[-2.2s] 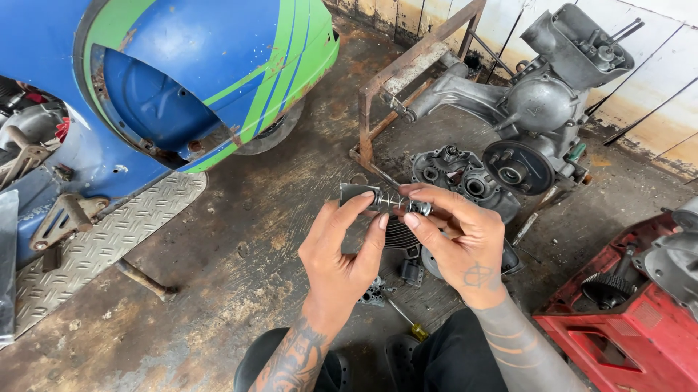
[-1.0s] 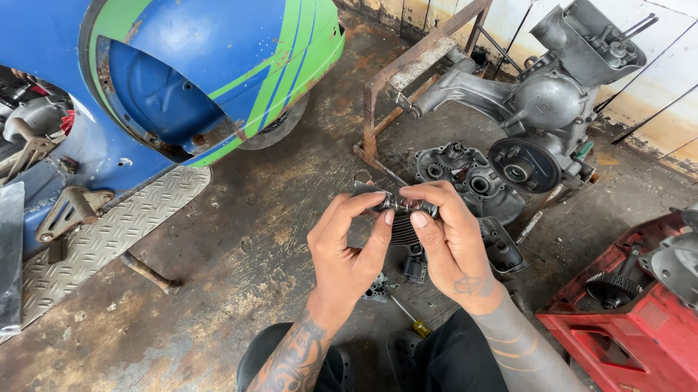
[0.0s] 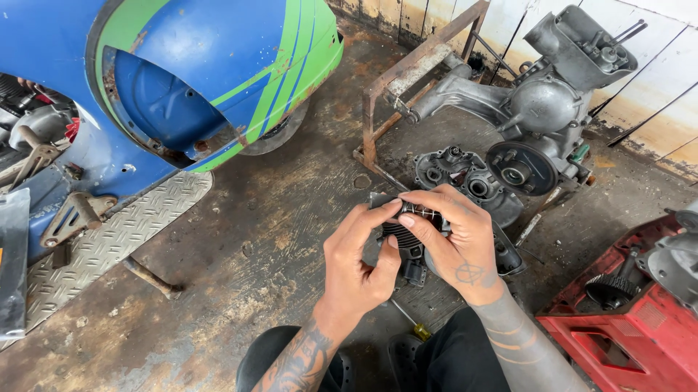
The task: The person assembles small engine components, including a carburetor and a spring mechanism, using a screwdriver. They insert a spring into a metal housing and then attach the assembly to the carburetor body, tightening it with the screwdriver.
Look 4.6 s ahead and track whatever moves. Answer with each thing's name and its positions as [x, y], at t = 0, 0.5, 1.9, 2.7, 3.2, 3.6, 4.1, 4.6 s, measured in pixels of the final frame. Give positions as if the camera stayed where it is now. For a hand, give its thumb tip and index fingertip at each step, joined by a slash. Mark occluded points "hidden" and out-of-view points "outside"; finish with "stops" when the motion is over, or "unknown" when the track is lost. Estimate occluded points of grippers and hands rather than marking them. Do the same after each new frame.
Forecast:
throttle slide with spring and metal cap: [412, 210] [425, 202] hidden [478, 210] [447, 229] [415, 230] [392, 234] [379, 241]
grey metal carburetor body: [378, 291] [378, 291] [369, 252] [340, 215] [339, 191] [321, 210] [311, 220] [310, 226]
left hand: [390, 234]/[400, 205] [365, 229]/[354, 170] [369, 269]/[366, 238] [345, 251]/[329, 188] [346, 207]/[329, 169] [323, 226]/[305, 190] [335, 251]/[298, 187] [342, 256]/[301, 190]
right hand: [402, 215]/[400, 196] [414, 208]/[413, 191] unknown

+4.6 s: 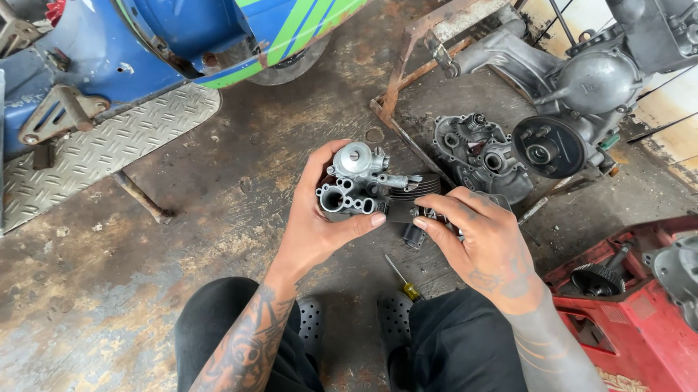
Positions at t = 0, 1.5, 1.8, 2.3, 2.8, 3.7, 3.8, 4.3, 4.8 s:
throttle slide with spring and metal cap: [425, 212] [412, 219] [417, 221] [421, 216] [420, 215] [418, 216] [418, 214] [421, 210] [425, 211]
grey metal carburetor body: [357, 183] [372, 188] [371, 186] [363, 181] [363, 183] [379, 184] [380, 183] stops
left hand: [385, 221]/[350, 142] [399, 223]/[367, 156] [401, 223]/[365, 154] [390, 220]/[356, 151] [390, 218]/[359, 154] [407, 218]/[374, 153] [410, 216]/[373, 153] [406, 210]/[372, 158] [410, 208]/[375, 159]
right hand: [418, 217]/[416, 202] [411, 224]/[407, 212] [412, 228]/[405, 215] [413, 228]/[415, 206] [408, 226]/[411, 206] [414, 223]/[414, 210] [413, 227]/[416, 205] [425, 230]/[428, 203] [431, 220]/[429, 201]

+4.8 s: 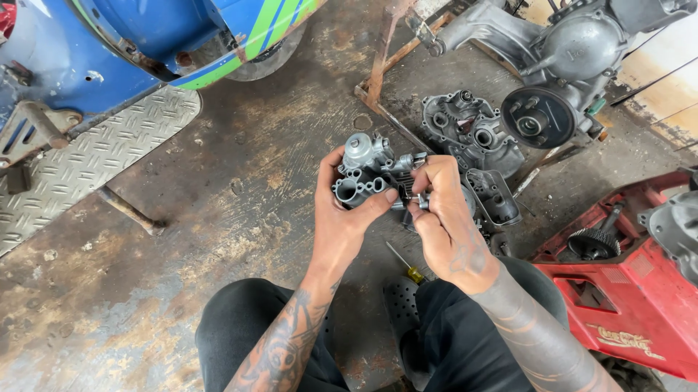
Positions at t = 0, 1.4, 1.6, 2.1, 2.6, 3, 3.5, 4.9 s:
throttle slide with spring and metal cap: [413, 199] [399, 201] [398, 203] [394, 215] [402, 216] [398, 211] [387, 203] [388, 224]
grey metal carburetor body: [368, 172] [347, 170] [352, 173] [359, 181] [362, 184] [362, 184] [356, 182] [363, 187]
left hand: [398, 198]/[357, 150] [375, 197]/[333, 152] [381, 200]/[340, 157] [387, 203]/[353, 168] [393, 212]/[334, 164] [386, 207]/[340, 171] [378, 198]/[337, 168] [373, 228]/[334, 165]
right hand: [420, 208]/[417, 189] [398, 220]/[404, 189] [391, 216]/[399, 189] [392, 226]/[391, 200] [387, 230]/[387, 203] [380, 227]/[381, 199] [371, 222]/[387, 185] [381, 241]/[393, 208]

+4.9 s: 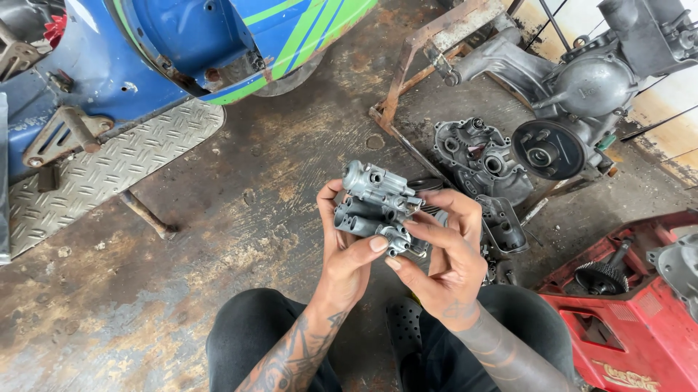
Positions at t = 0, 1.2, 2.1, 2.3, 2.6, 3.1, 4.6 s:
throttle slide with spring and metal cap: [397, 241] [400, 247] [395, 247] [396, 247] [396, 243] [397, 242] [364, 220]
grey metal carburetor body: [374, 203] [381, 203] [375, 202] [377, 202] [378, 200] [376, 201] [353, 189]
left hand: [382, 244]/[345, 179] [387, 242]/[379, 183] [378, 239]/[376, 182] [380, 240]/[375, 179] [378, 237]/[373, 196] [385, 236]/[373, 196] [351, 210]/[351, 187]
right hand: [389, 258]/[403, 225] [395, 259]/[409, 228] [386, 264]/[400, 231] [388, 263]/[403, 231] [386, 258]/[401, 226] [384, 249]/[401, 220] [415, 256]/[435, 161]

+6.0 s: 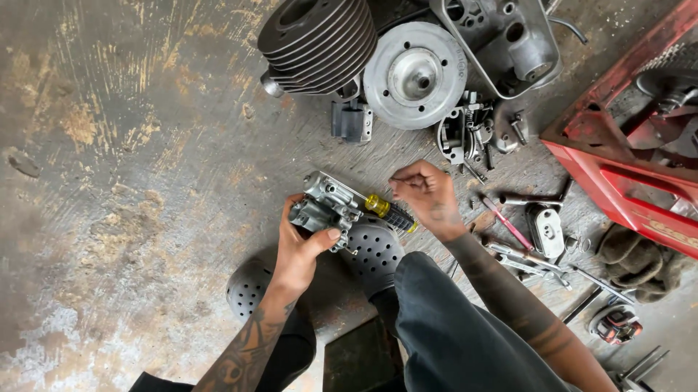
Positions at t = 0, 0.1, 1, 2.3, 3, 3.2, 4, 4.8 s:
grey metal carburetor body: [325, 208] [328, 205] [371, 197] [378, 206] [377, 205] [376, 205] [397, 208] [343, 188]
small dark screw: [397, 181] [403, 185] [394, 227] hidden hidden hidden hidden hidden
left hand: [342, 233]/[319, 203] [345, 225]/[323, 200] [384, 226]/[366, 195] [391, 223]/[369, 213] [392, 223]/[364, 206] [389, 221]/[367, 211] [416, 243]/[380, 190] [365, 207]/[339, 178]
right hand: [394, 182]/[394, 175] [403, 190]/[402, 179] [403, 230]/[398, 223] [424, 238]/[411, 223] [423, 233]/[413, 221] [417, 230]/[411, 218] [413, 254]/[420, 236] [391, 219]/[395, 193]

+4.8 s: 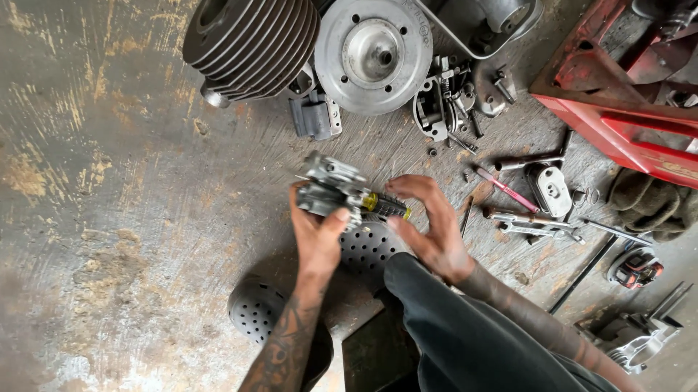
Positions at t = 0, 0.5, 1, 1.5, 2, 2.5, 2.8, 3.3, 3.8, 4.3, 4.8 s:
grey metal carburetor body: [330, 191] [272, 170] [273, 167] [273, 165] [274, 164] [273, 163] [276, 162] [278, 164] stops
yellow and black handled screwdriver: [370, 200] [368, 197] [388, 201] [386, 197] [382, 195] [381, 196] [383, 202] [384, 202] [387, 206] stops
left hand: [357, 208]/[326, 178] [295, 190]/[261, 175] [296, 181]/[258, 160] [297, 180]/[261, 159] [296, 179]/[261, 159] [300, 178]/[260, 159] [304, 178]/[264, 157] [305, 179]/[267, 156] [307, 179]/[268, 156] stops
right hand: [388, 216]/[387, 187] [382, 214]/[381, 190] [410, 215]/[397, 204] [403, 209]/[397, 186] [397, 207]/[395, 186] [392, 207]/[390, 189] [395, 205]/[396, 203] [387, 214]/[396, 201] [392, 218]/[401, 201] [395, 204]/[401, 206] [402, 198]/[396, 208]

